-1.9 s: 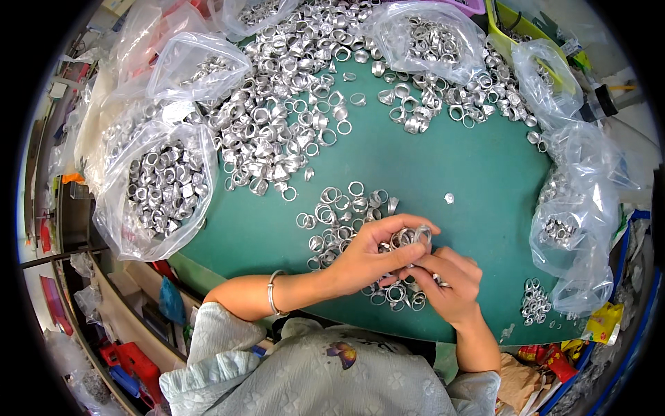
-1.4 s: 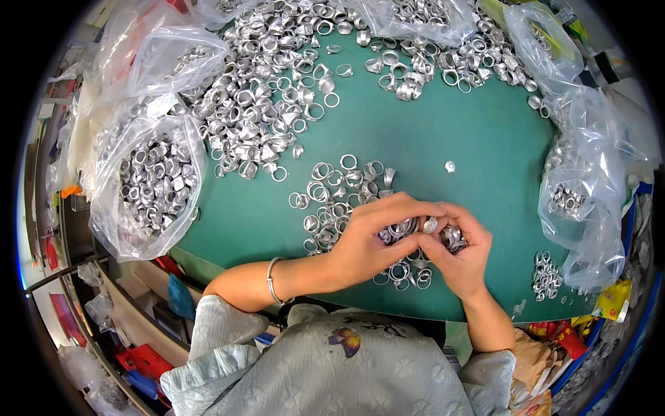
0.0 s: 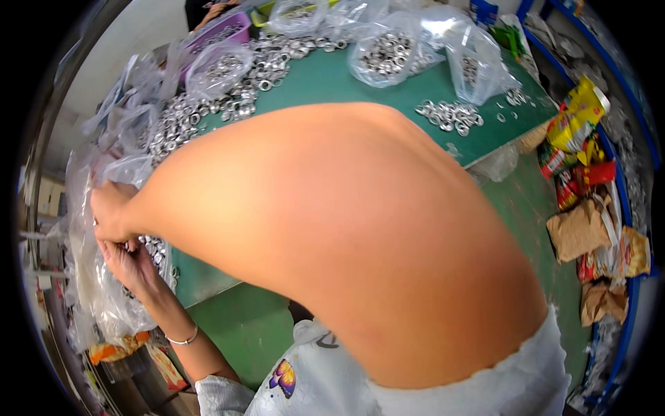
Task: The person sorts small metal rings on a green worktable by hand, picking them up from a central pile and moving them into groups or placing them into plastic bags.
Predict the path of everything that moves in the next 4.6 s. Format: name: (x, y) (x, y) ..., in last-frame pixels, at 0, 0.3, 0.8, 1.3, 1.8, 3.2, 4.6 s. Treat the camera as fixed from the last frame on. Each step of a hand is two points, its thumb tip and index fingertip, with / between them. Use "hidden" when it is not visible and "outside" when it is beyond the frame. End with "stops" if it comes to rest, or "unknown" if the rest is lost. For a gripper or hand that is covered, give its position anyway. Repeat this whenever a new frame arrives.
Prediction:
handful of silver rings: (132, 245) (137, 250) (218, 204) (218, 159) (254, 168) (210, 251) (262, 223)
handful of silver rings: hidden hidden (311, 128) (285, 142) (298, 142) (251, 164) (300, 197)
silver signet ring: hidden hidden hidden (255, 154) (263, 149) (178, 266) (178, 266)
left hand: (107, 229)/(106, 221) (115, 223)/(111, 211) (209, 180)/(212, 170) (216, 140)/(220, 133) (269, 163)/(266, 152) (214, 238)/(216, 230) (279, 209)/(267, 191)
right hand: (106, 223)/(114, 217) (112, 228)/(124, 215) (285, 109)/(298, 123) (274, 151)/(278, 148) (287, 152)/(280, 150) (249, 169)/(243, 161) (293, 159)/(277, 191)

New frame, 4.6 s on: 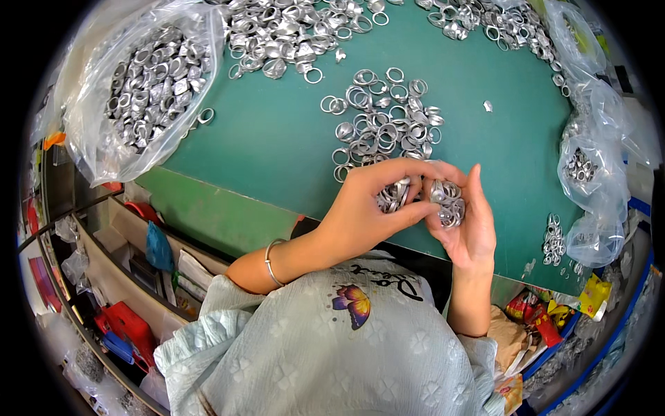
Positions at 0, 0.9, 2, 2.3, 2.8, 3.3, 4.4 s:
handful of silver rings: (393, 196) (364, 167) (395, 201) (367, 174) (380, 178) (413, 232) (443, 232)
handful of silver rings: (447, 204) (468, 103) (446, 200) (452, 96) (460, 170) (476, 226) (510, 249)
left hand: (428, 206)/(437, 174) (407, 180)/(411, 142) (423, 209)/(440, 166) (403, 175)/(410, 154) (421, 190)/(428, 148) (444, 236)/(468, 212) (467, 242)/(487, 220)
right hand: (478, 164)/(428, 164) (438, 91)/(445, 105) (458, 173)/(435, 176) (436, 93)/(440, 78) (476, 163)/(442, 147) (459, 243)/(460, 203) (504, 253)/(508, 223)

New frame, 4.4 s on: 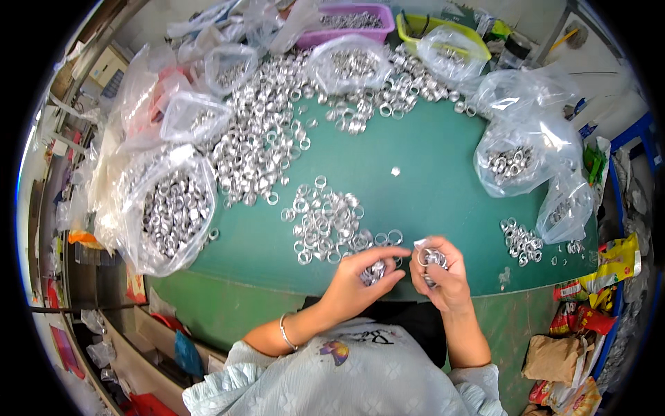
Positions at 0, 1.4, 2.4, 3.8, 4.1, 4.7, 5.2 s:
handful of silver rings: (372, 272) (384, 208) (383, 206) (353, 205) (358, 210) (359, 215) (374, 213)
handful of silver rings: (432, 264) (453, 157) hidden (413, 205) (421, 209) (425, 214) (424, 218)
left hand: (397, 275)/(404, 252) (404, 209)/(410, 202) (404, 203)/(410, 196) (376, 201)/(384, 178) (384, 210)/(392, 182) (393, 219)/(399, 195) (401, 217)/(406, 194)
right hand: (427, 269)/(420, 246) (461, 136)/(451, 141) (467, 61)/(468, 64) (423, 186)/(397, 169) (438, 183)/(405, 175) (405, 222)/(404, 207) (409, 207)/(406, 206)

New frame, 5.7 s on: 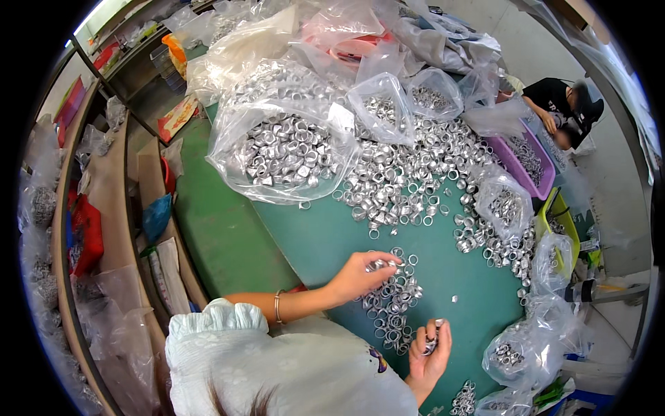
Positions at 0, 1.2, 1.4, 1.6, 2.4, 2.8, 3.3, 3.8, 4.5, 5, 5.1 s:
handful of silver rings: (376, 266) (412, 324) (412, 329) (410, 331) (400, 336) (401, 334) (395, 318) (399, 341) (416, 320) (408, 342) (407, 341)
handful of silver rings: (429, 344) (431, 349) (427, 352) (427, 357) (425, 364) (434, 357) (429, 357) (421, 350) (424, 347) (436, 357) (435, 358)
left hand: (396, 270)/(402, 264) (425, 338)/(431, 330) (425, 343)/(430, 338) (424, 345)/(430, 342) (414, 349)/(424, 345) (414, 345)/(422, 343) (410, 332)/(417, 328) (408, 351)/(420, 343) (431, 327)/(430, 333) (430, 333)/(428, 343) (429, 334)/(428, 343)
right hand: (447, 325)/(438, 325) (442, 340)/(438, 324) (434, 344)/(441, 323) (437, 348)/(441, 328) (433, 354)/(436, 334) (417, 347)/(434, 333) (444, 352)/(441, 336) (450, 350)/(438, 327) (439, 344)/(436, 328) (422, 346)/(440, 335) (422, 346)/(439, 335)

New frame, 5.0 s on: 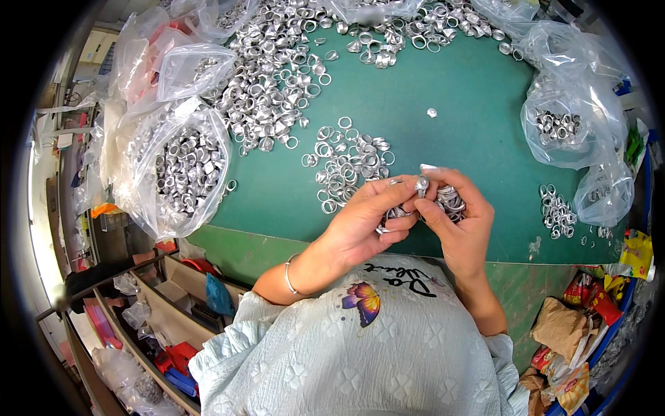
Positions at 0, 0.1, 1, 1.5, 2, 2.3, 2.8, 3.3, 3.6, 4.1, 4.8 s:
handful of silver rings: (395, 213) (394, 213) (386, 165) (380, 154) (379, 154) (378, 153) (380, 154) (380, 156) (380, 156) (379, 160) (387, 160)
handful of silver rings: (449, 203) (449, 204) hidden hidden hidden hidden (526, 19) (520, 5) (514, 1) hidden hidden
left hand: (412, 180)/(423, 192) (412, 182)/(424, 194) (403, 139)/(411, 139) (393, 138)/(406, 136) (393, 137)/(406, 136) (393, 137)/(406, 136) (396, 136)/(408, 137) (397, 137)/(410, 137) (397, 138)/(410, 138) (398, 140)/(412, 139) (403, 143)/(415, 143)
right hand: (418, 203)/(425, 172) (419, 203)/(426, 173) outside (506, 9)/(507, 8) (507, 8)/(507, 7) outside outside outside outside outside (501, 7)/(500, 6)

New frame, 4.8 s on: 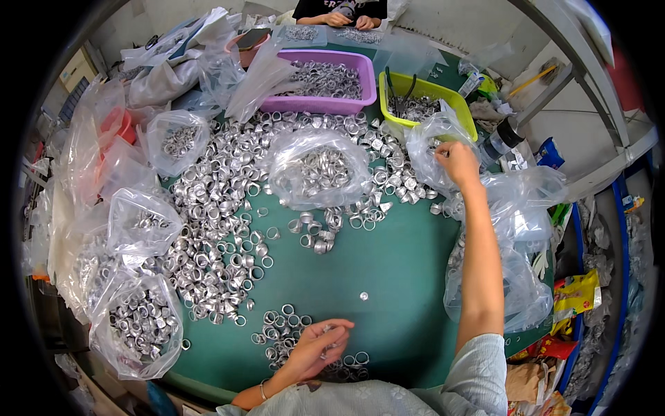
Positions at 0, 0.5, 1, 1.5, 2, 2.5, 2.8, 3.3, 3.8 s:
handful of silver rings: (328, 343) (328, 345) (326, 346) (330, 343) (328, 342) (330, 342) (331, 343) (331, 344) (353, 357)
handful of silver rings: hidden (467, 177) (462, 179) (403, 197) (351, 213) (337, 236) (329, 267) (337, 259) (354, 318)
right hand: (440, 156)/(440, 154) (462, 157)/(455, 151) (465, 163)/(454, 157) (443, 149)/(443, 146) (356, 194)/(338, 190) (349, 218)/(317, 202) (333, 256)/(306, 229) (334, 247)/(318, 238) (344, 323)/(341, 315)

